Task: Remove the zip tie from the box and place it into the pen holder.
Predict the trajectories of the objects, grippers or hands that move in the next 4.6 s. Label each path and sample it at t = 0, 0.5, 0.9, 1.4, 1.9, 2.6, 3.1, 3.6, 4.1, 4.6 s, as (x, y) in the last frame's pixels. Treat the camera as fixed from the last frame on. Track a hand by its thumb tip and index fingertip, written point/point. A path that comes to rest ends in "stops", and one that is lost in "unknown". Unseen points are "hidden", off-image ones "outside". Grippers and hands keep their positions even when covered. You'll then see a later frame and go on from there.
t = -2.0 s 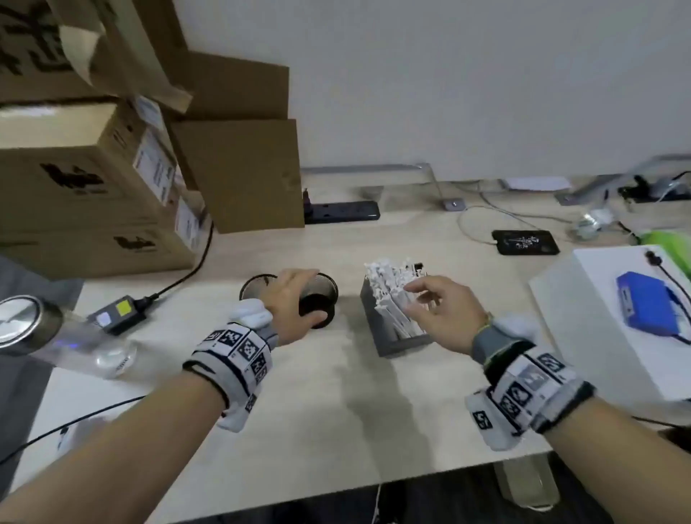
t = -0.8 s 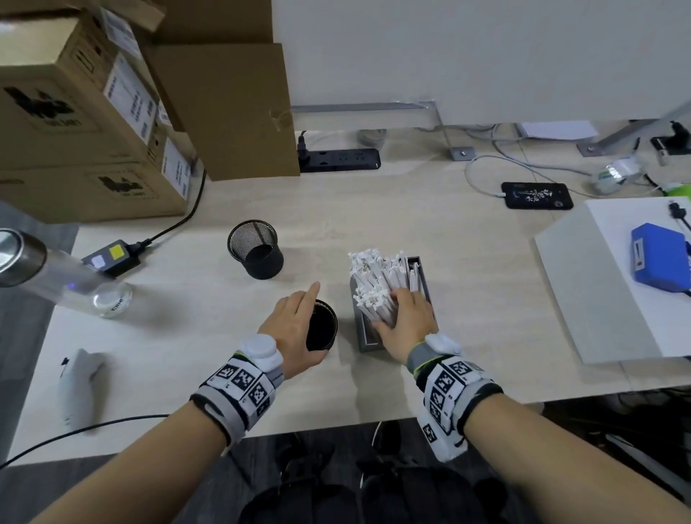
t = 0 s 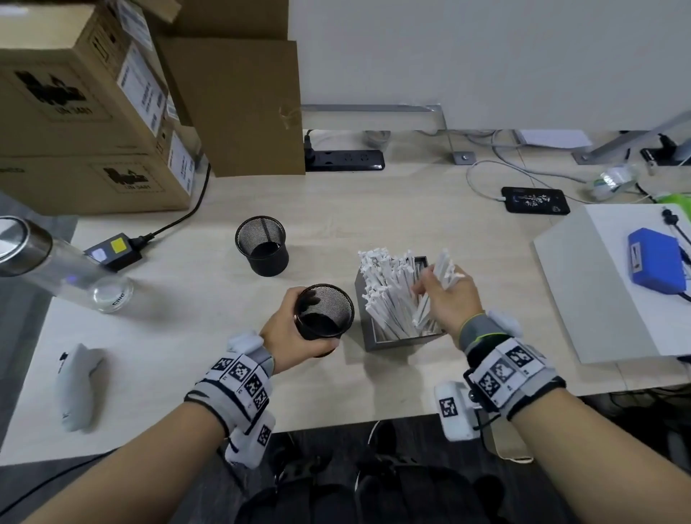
black mesh pen holder: (323, 316) (335, 322) (346, 306) (340, 310) (337, 334) (324, 332) (333, 335) (334, 332) (331, 339) (333, 346)
bunch of white zip ties: (434, 290) (430, 275) (375, 265) (385, 239) (340, 283) (314, 296) (326, 296) (328, 295) (331, 293) hidden
bunch of white zip ties: hidden hidden hidden hidden hidden (393, 302) (408, 303) (405, 302) (395, 268) (340, 287)
left hand: (338, 342)/(316, 295) (356, 346)/(338, 293) (370, 335)/(355, 274) (359, 340)/(344, 276) (356, 343)/(345, 277) (339, 342)/(312, 294) (348, 345)/(323, 295) (351, 344)/(324, 292) (356, 346)/(336, 290) (360, 352)/(343, 295)
right hand: (426, 270)/(421, 285) (423, 243)/(420, 269) (350, 266)/(359, 270) (383, 191)/(382, 207) (329, 255)/(331, 244) (379, 313)/(395, 292) (395, 310)/(398, 297) (394, 306)/(395, 300) (382, 234)/(387, 252) (319, 278)/(329, 251)

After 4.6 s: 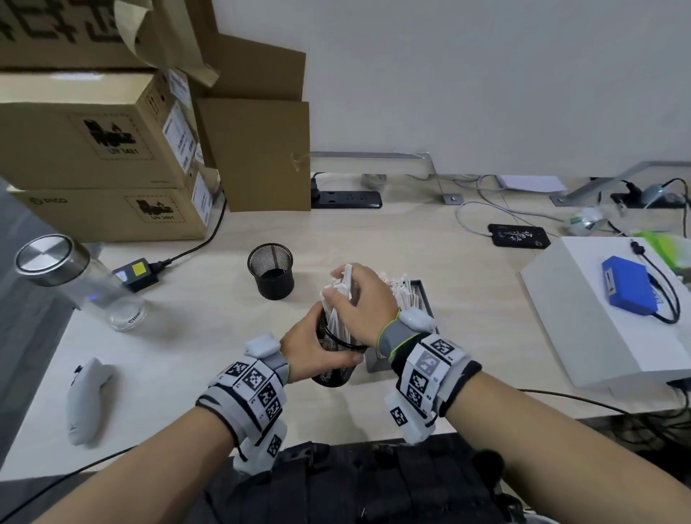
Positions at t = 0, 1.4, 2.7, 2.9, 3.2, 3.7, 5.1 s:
black mesh pen holder: (336, 354) (336, 353) (342, 347) (342, 346) (350, 342) (342, 346) (326, 346)
bunch of white zip ties: hidden (385, 317) (424, 287) (427, 257) (379, 277) (350, 303) hidden
left hand: (361, 358)/(345, 308) (357, 358)/(337, 321) (361, 355)/(344, 311) (365, 355)/(346, 311) (373, 350)/(360, 302) (365, 356)/(351, 308) (348, 354)/(322, 310)
right hand: (325, 290)/(334, 267) (374, 328)/(390, 330) (408, 274)/(422, 288) (406, 244)/(414, 259) (355, 274)/(369, 284) (333, 282)/(343, 262) (392, 315)/(412, 306)

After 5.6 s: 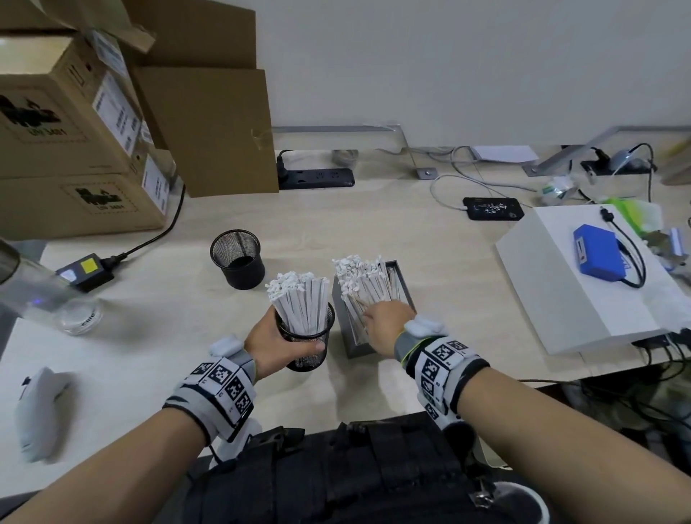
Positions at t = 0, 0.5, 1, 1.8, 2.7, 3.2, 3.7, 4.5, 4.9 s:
black mesh pen holder: (306, 339) (306, 339) (302, 340) (308, 331) (314, 325) (311, 311) (313, 316) (311, 334) (308, 337)
bunch of white zip ties: hidden hidden (364, 299) (385, 293) (336, 273) (315, 263) (312, 268) hidden hidden
left hand: (327, 347)/(303, 300) (324, 348)/(300, 301) (323, 348)/(296, 302) (328, 339)/(302, 292) (341, 323)/(321, 280) (340, 325)/(324, 287) (336, 324)/(311, 275) (330, 339)/(303, 296) (329, 341)/(299, 299)
right hand: (367, 319)/(370, 324) (367, 313)/(370, 259) (358, 314)/(369, 298) (365, 291)/(393, 300) (308, 273)/(328, 275) (278, 280)/(313, 215) (298, 254)/(307, 244) (351, 311)/(376, 289) (359, 315)/(361, 305)

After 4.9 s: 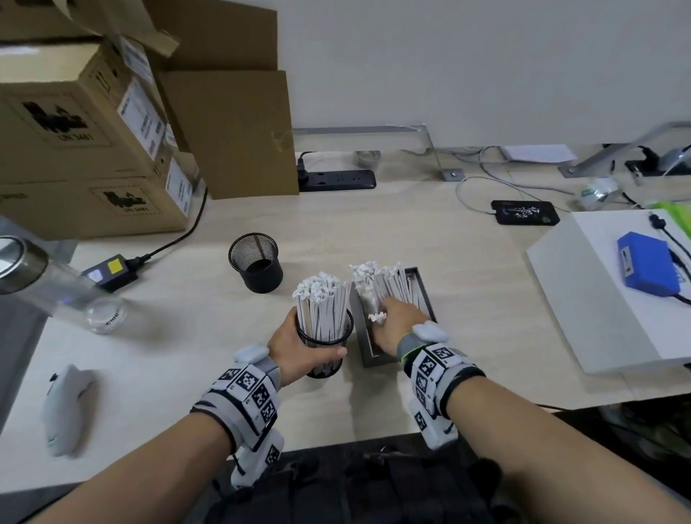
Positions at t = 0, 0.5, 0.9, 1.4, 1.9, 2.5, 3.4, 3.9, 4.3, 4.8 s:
black mesh pen holder: (324, 346) (322, 342) (327, 344) (321, 336) (310, 339) (318, 348) (313, 335) (308, 324) (323, 283) (323, 277)
bunch of white zip ties: (377, 314) (402, 296) (370, 271) (329, 292) hidden hidden hidden hidden hidden hidden
bunch of white zip ties: hidden hidden hidden hidden hidden (388, 299) (323, 292) hidden hidden hidden
left hand: (345, 351)/(316, 306) (341, 348)/(315, 300) (351, 350)/(327, 300) (340, 346)/(325, 298) (335, 342)/(304, 298) (338, 353)/(311, 306) (337, 340)/(312, 295) (329, 331)/(311, 297) (346, 289)/(318, 266) (317, 291)/(302, 274)
right hand: (378, 324)/(380, 314) (386, 282)/(406, 278) (354, 242)/(372, 257) (315, 290)/(330, 254) (376, 320)/(390, 300) (380, 306)/(386, 309) (299, 309)/(324, 274) (323, 279)/(339, 246) (373, 324)/(377, 317) (360, 307)/(359, 303)

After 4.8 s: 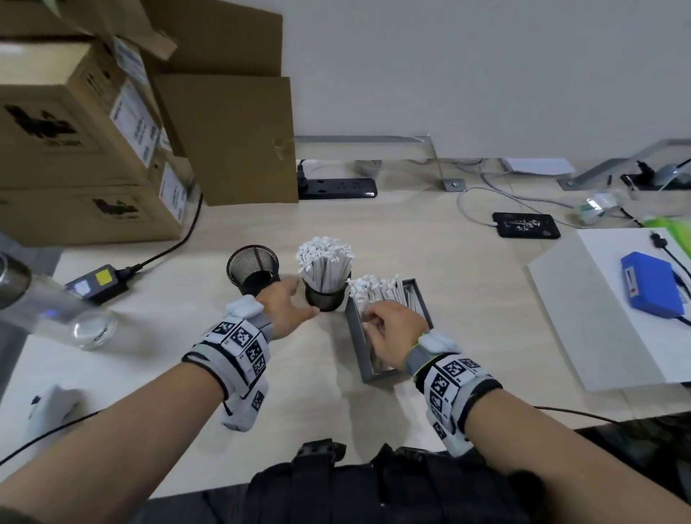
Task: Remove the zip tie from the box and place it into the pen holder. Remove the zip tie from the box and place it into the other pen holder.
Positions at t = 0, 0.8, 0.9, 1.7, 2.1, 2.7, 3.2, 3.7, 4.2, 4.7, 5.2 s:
black mesh pen holder: (254, 270) (291, 315) (302, 330) (324, 351) (322, 346) (331, 347) (316, 355) (313, 354) (317, 355) (338, 362) (338, 343)
bunch of white zip ties: hidden hidden hidden (386, 317) (416, 287) (381, 296) (413, 296) (392, 320) (406, 316) (424, 299) (368, 304)
left hand: (321, 308)/(305, 289) (304, 333)/(276, 279) (316, 351)/(290, 295) (340, 386)/(322, 330) (342, 366)/(326, 316) (357, 369)/(337, 316) (341, 376)/(317, 327) (337, 375)/(315, 325) (341, 376)/(319, 327) (365, 387)/(342, 328) (365, 365)/(346, 311)
right hand: (366, 326)/(365, 321) (386, 325)/(404, 311) (377, 331)/(408, 297) (377, 330)/(385, 324) (388, 280)/(404, 292) (353, 291)/(364, 299) (398, 280)/(400, 292) (372, 309)/(373, 330) (390, 293)/(389, 328) (424, 259)/(421, 287) (338, 285)/(350, 293)

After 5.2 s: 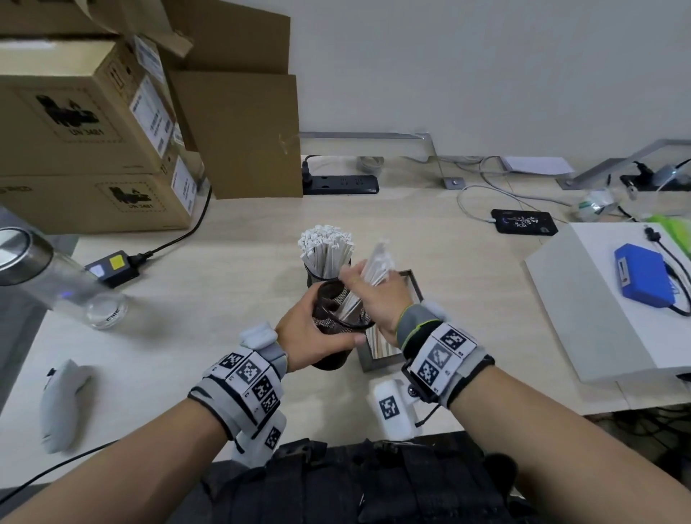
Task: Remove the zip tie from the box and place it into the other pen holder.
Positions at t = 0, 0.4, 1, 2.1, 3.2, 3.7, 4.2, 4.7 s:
black mesh pen holder: (335, 322) (327, 324) (330, 332) (326, 331) (328, 332) (309, 338) (316, 337) (321, 340)
bunch of white zip ties: (364, 284) (339, 291) (342, 298) (326, 300) hidden hidden hidden hidden
bunch of white zip ties: hidden hidden hidden (404, 285) (345, 290) hidden hidden hidden
bunch of white zip ties: hidden hidden hidden hidden hidden (368, 295) (379, 300) (405, 287)
left hand: (360, 341)/(343, 292) (356, 341)/(338, 289) (359, 345)/(330, 292) (344, 344)/(320, 295) (351, 345)/(330, 292) (327, 344)/(301, 297) (334, 347)/(306, 301) (341, 353)/(319, 307)
right hand: (335, 264)/(348, 276) (327, 274)/(333, 252) (357, 249)/(355, 245) (379, 281)/(389, 300) (334, 268)/(340, 244) (363, 310)/(374, 298) (371, 315)/(376, 301) (394, 286)/(403, 293)

